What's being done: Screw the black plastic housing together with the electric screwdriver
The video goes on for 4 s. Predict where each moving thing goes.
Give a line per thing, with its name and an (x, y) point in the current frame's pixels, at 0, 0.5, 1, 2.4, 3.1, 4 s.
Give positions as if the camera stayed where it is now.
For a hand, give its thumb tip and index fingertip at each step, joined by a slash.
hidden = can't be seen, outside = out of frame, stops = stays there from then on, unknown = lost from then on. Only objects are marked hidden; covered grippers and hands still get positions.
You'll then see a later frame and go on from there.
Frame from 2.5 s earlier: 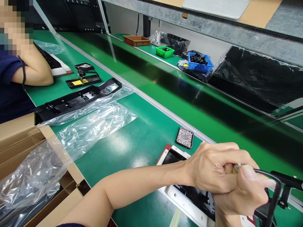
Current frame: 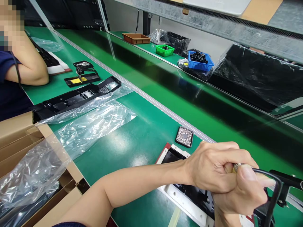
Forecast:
yellow-wrapped electric screwdriver: (236, 168) (236, 168) (236, 169) (238, 171) (240, 173) (221, 176)
left hand: (251, 175)/(254, 172) (250, 175)/(255, 175) (250, 174)/(254, 175) (252, 180)/(255, 174) (264, 186)/(257, 178) (188, 171)/(189, 158)

